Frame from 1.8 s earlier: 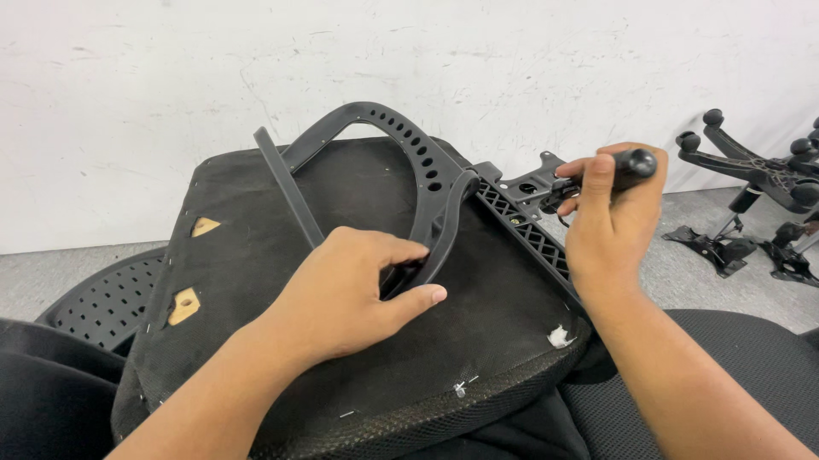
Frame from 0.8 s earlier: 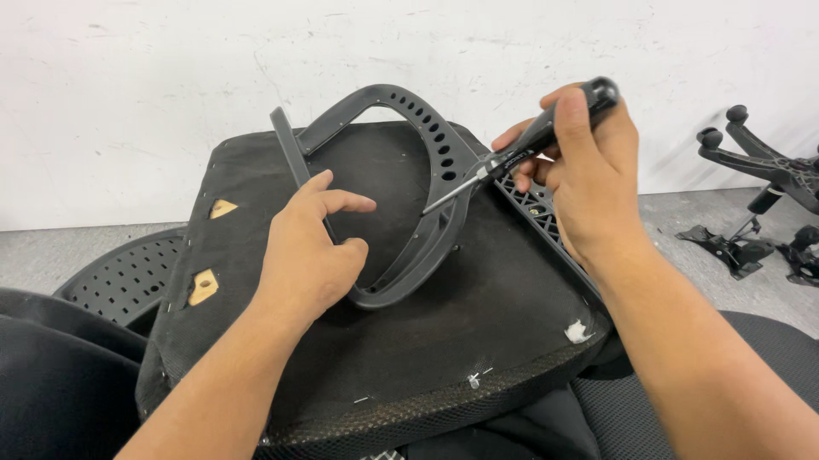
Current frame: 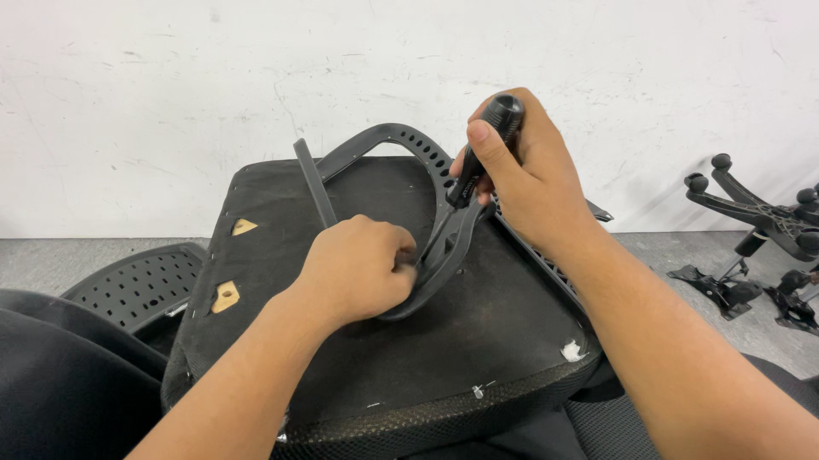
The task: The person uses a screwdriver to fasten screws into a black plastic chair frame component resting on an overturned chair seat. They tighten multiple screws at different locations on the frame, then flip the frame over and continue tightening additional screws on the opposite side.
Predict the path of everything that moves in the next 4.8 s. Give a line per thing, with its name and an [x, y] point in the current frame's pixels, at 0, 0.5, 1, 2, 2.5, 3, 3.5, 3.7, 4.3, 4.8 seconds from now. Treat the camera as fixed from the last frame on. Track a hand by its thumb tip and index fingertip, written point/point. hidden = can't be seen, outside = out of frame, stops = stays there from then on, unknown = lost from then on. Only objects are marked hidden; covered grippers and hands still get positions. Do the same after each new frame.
black-handled screwdriver: [467, 179] [462, 174] [455, 171] [432, 172] [433, 171] [441, 182] [442, 175] [440, 179] stops
left hand: [403, 267]/[407, 260] [476, 273]/[394, 286] [477, 272]/[396, 287] [411, 253]/[414, 250] [413, 254]/[414, 251] [408, 254]/[408, 260] [408, 252]/[410, 255] [417, 252]/[410, 254] [409, 253]/[409, 248] [410, 253]/[407, 248]
right hand: [476, 121]/[475, 133] [436, 129]/[481, 127] [430, 133]/[453, 85] [425, 110]/[415, 77] [416, 76]/[428, 114] [435, 151]/[427, 143] [429, 104]/[479, 133] [425, 117]/[443, 119] [424, 139]/[421, 138] [428, 113]/[445, 125]

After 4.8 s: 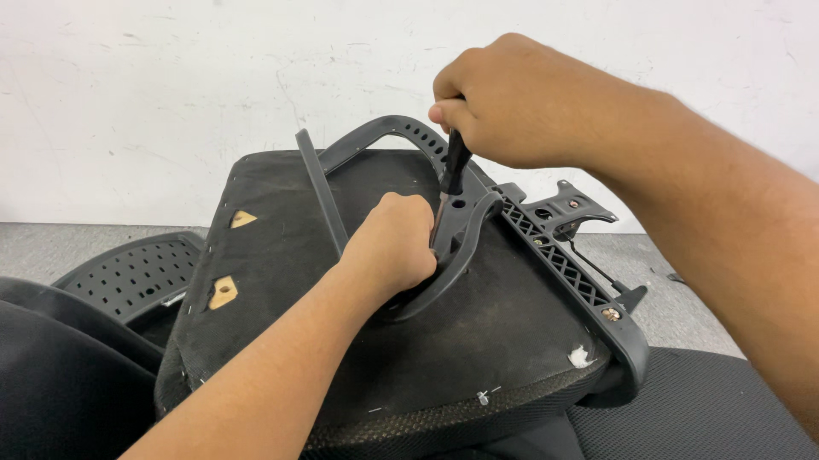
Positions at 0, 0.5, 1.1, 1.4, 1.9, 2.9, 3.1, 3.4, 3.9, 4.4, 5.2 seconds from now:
black-handled screwdriver: [452, 175] [459, 175] [462, 173] [462, 174] [466, 175] [474, 175] stops
left hand: [421, 252]/[418, 247] [426, 258]/[423, 254] [430, 257]/[431, 250] [431, 256]/[431, 249] [431, 256]/[433, 251] [440, 256]/[431, 251] [435, 256]/[432, 254] [440, 257]/[434, 253] [449, 246]/[434, 249] [446, 254]/[431, 252] [428, 252]/[433, 252]
right hand: [447, 109]/[464, 121] [461, 114]/[444, 90] [450, 97]/[463, 54] [457, 105]/[470, 70] [467, 89]/[475, 63] [505, 91]/[502, 70] [482, 92]/[493, 62] [501, 97]/[493, 71] [497, 97]/[491, 65] [510, 97]/[500, 71] [497, 91]/[496, 60]

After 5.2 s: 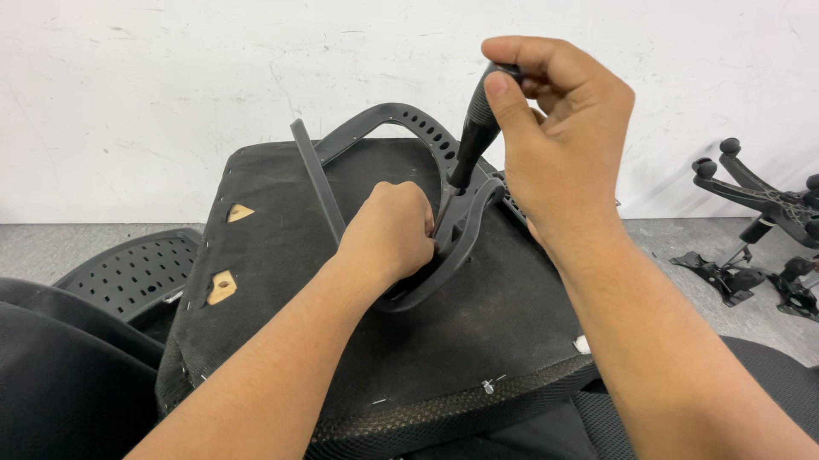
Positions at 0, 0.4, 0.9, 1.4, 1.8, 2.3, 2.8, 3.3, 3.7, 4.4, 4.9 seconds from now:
left hand: [422, 243]/[427, 242] [420, 243]/[428, 242] [420, 245]/[427, 243] [420, 246]/[424, 246] [420, 245]/[420, 244] [419, 243]/[419, 245] [421, 242]/[421, 242] [419, 244]/[422, 242] [418, 247]/[422, 243] [412, 222]/[422, 235] [388, 211]/[400, 213]
right hand: [485, 72]/[483, 39] [470, 90]/[480, 58] [473, 81]/[470, 48] [490, 83]/[482, 48] [486, 88]/[483, 51] [490, 89]/[488, 55] [492, 97]/[491, 62] [497, 91]/[495, 61] [495, 88]/[492, 53] [468, 85]/[477, 51] [485, 88]/[487, 44]

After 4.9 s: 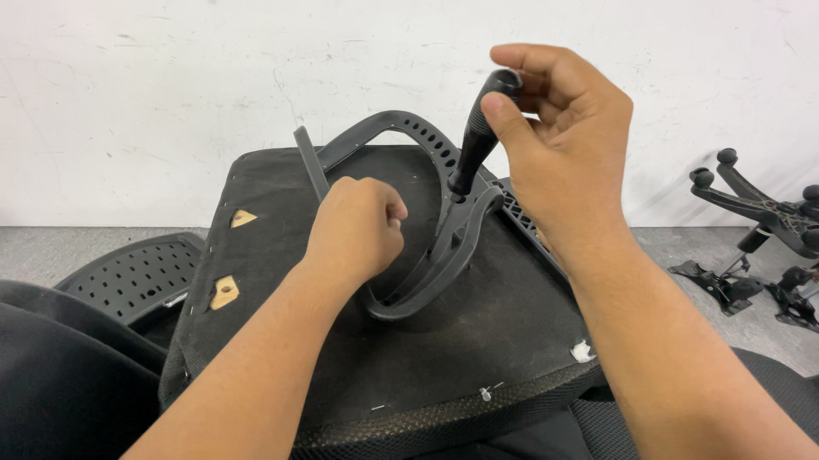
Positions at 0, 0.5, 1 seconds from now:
left hand: [388, 215]/[401, 217] [491, 291]/[401, 279] [492, 284]/[426, 246]
right hand: [485, 94]/[487, 52] [481, 98]/[487, 62] [494, 100]/[503, 66]

